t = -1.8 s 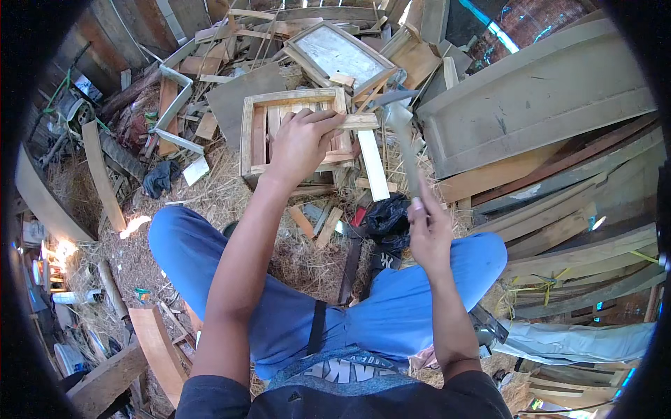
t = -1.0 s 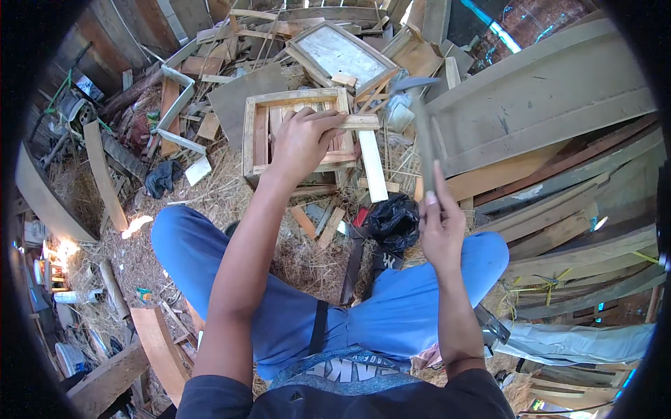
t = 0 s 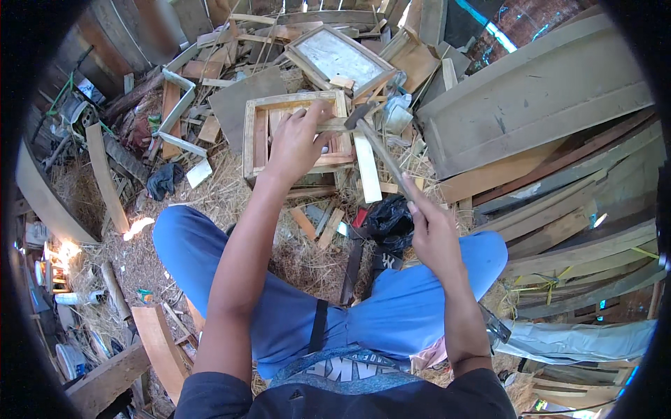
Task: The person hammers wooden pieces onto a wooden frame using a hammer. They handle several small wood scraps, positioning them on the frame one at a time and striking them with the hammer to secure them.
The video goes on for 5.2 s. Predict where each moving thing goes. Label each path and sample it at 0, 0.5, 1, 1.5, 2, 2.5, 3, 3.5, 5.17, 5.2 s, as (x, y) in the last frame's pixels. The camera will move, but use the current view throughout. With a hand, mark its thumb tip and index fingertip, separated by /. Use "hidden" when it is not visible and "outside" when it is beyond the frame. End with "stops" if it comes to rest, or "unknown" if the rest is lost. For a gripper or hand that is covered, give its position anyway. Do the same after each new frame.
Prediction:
hammer with wooden handle: (386, 159) (427, 139) (420, 143) (444, 142) (452, 148) (422, 148) (409, 147) (422, 120) (363, 192) (361, 192)
small wooden frame with a pale leg: (326, 142) (327, 142) (326, 143) (322, 138) (331, 147) (344, 145) (358, 140) (354, 130) (350, 136) (349, 135)
left hand: (330, 130)/(326, 109) (331, 130)/(326, 107) (328, 132)/(324, 111) (325, 126)/(332, 111) (299, 103)/(304, 99) (312, 117)/(315, 111) (315, 133)/(311, 118) (299, 136)/(299, 124) (322, 129)/(312, 109) (322, 129)/(313, 110)
right hand: (416, 204)/(410, 175) (435, 193)/(433, 163) (425, 202)/(423, 166) (438, 176)/(449, 155) (446, 175)/(456, 159) (407, 177)/(403, 178) (387, 173)/(391, 175) (398, 148)/(399, 143) (383, 225)/(380, 202) (381, 226)/(377, 201)

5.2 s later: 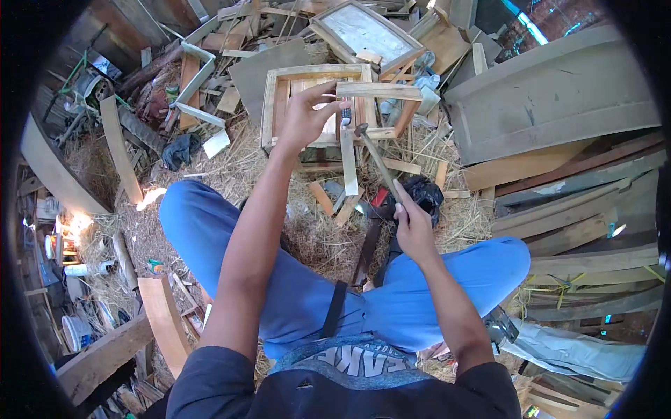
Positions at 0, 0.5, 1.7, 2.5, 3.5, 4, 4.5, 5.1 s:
hammer with wooden handle: (383, 170) (388, 153) (370, 164) (436, 129) (425, 117) (430, 116) (453, 120) (454, 117)
small wooden frame with a pale leg: (372, 110) (375, 114) (373, 119) (359, 105) (392, 130) (392, 123) (396, 119) (396, 120)
left hand: (345, 102)/(336, 82) (344, 106)/(338, 89) (343, 108)/(339, 91) (313, 94)/(317, 98) (350, 119)/(348, 125) (350, 116)/(346, 122) (361, 118)/(359, 119) (361, 114)/(361, 118)
right hand: (400, 207)/(398, 181) (400, 197)/(401, 166) (393, 199)/(385, 169) (423, 161)/(423, 160) (409, 161)/(415, 155) (409, 158)/(416, 152) (425, 155)/(431, 150) (432, 153)/(436, 144)

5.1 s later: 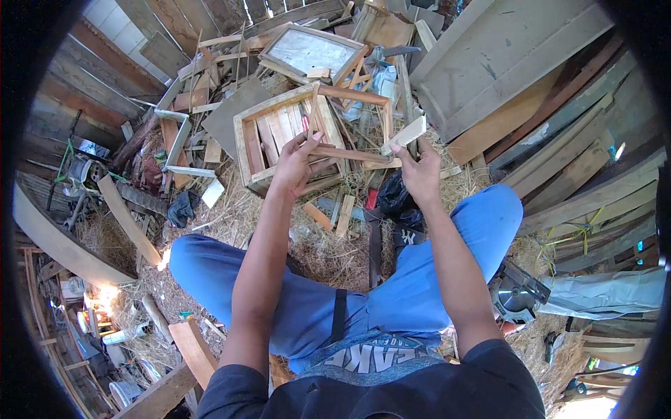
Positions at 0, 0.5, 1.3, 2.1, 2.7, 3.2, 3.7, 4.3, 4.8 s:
hammer with wooden handle: (406, 101) (404, 101) (414, 99) (383, 97) (331, 131) (321, 130) (320, 135) stops
small wooden frame with a pale leg: (351, 124) (348, 120) (352, 133) (300, 121) (223, 159) (233, 156) (220, 155) (219, 149) (215, 147)
left hand: (317, 130)/(322, 133) (313, 130)/(319, 131) (319, 140)/(325, 142) (270, 142)/(279, 137) (203, 185)/(209, 180) (210, 178)/(218, 173) (202, 183)/(208, 175) (199, 177)/(206, 170) (196, 174)/(203, 167)
right hand: (394, 143)/(397, 132) (392, 145)/(398, 140) (402, 139)/(403, 136) (376, 133)/(373, 130) (336, 144)/(342, 136) (338, 137)/(340, 133) (282, 156)/(280, 152) (272, 151)/(269, 141) (276, 136)/(278, 124)

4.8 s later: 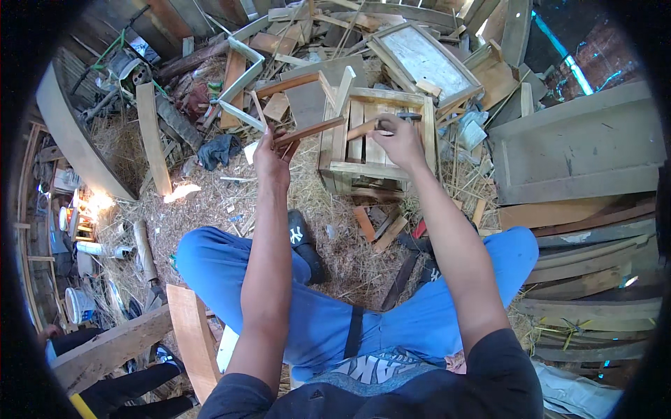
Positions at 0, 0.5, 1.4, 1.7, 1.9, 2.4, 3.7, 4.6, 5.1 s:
small wooden frame with a pale leg: (298, 108) (318, 106) (309, 109) (330, 108) (343, 105) (380, 123) (407, 139) (408, 146) (406, 145)
short reddish-brown wood slat: (366, 128) (372, 146) (410, 116) (439, 131) (464, 133) (506, 140) (462, 153) (454, 155) (454, 154)
left hand: (264, 127)/(274, 123) (279, 120)/(289, 115) (271, 125)/(281, 118) (289, 121)/(298, 116) (298, 114)/(307, 110) (342, 128)/(349, 129) (393, 155)/(393, 136) (401, 168)/(401, 150) (400, 167)/(399, 147)
right hand: (371, 130)/(376, 118) (387, 148)/(392, 136) (428, 128)/(422, 122) (464, 152)/(457, 140) (482, 160)/(474, 151) (501, 166)/(496, 154) (443, 156)/(436, 154) (439, 160)/(432, 164) (442, 160)/(433, 161)

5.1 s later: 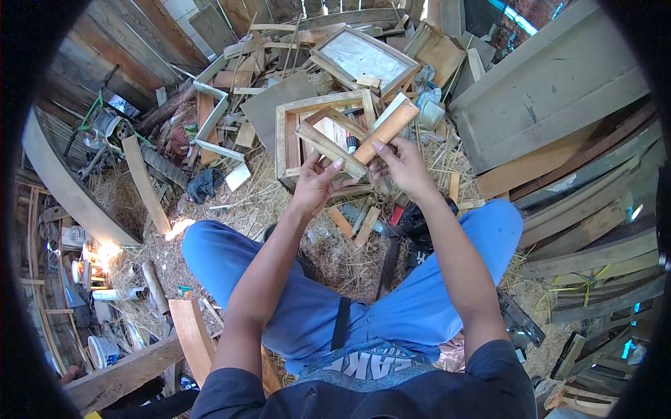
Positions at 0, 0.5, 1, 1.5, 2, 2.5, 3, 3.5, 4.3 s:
short reddish-brown wood slat: (386, 132) (383, 134) (383, 134) (385, 137) (383, 145) (370, 160) (356, 165) (351, 163) (351, 157)
left hand: (339, 158)/(338, 142) (339, 159)/(336, 140) (341, 160)/(338, 144) (342, 162)/(342, 148) (342, 157)/(345, 149) (304, 142)/(308, 141) (319, 167)/(316, 149) (342, 181)/(341, 168) (344, 176)/(342, 164)
right hand: (375, 141)/(371, 145) (369, 144)/(367, 151) (365, 154)/(364, 149) (360, 164)/(362, 159) (367, 168)/(369, 161) (367, 169)/(365, 154) (364, 174)/(361, 157) (358, 176)/(355, 153) (362, 174)/(361, 153)

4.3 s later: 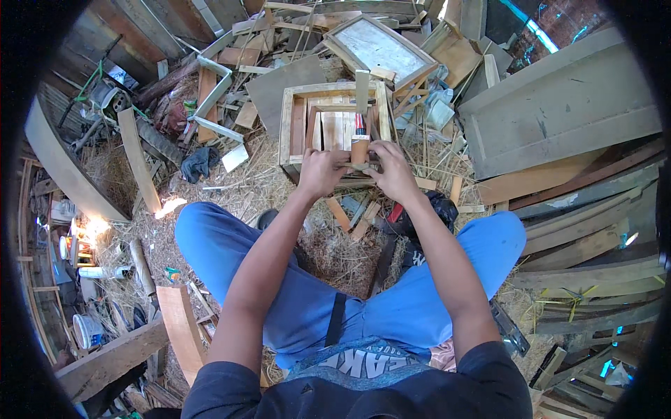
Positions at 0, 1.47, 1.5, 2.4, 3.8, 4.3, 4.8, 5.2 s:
small wooden frame with a pale leg: (338, 131) (337, 130) (337, 131) (338, 130) (346, 146) (333, 132) (333, 132) (328, 126)
short reddish-brown wood slat: (360, 150) (364, 153) (364, 153) (360, 152) (360, 201) (350, 192) (360, 179) (359, 179)
left hand: (349, 168)/(348, 155) (349, 167)/(350, 155) (349, 167)/(350, 155) (350, 167)/(347, 155) (341, 189)/(351, 179) (323, 166)/(324, 142) (308, 130)/(306, 118) (303, 128)/(300, 117)
right hand: (369, 168)/(370, 146) (369, 167)/(374, 145) (370, 167)/(374, 145) (371, 166)/(371, 146) (358, 178)/(350, 180) (348, 167)/(338, 173) (357, 154)/(348, 155) (355, 160)/(348, 159)

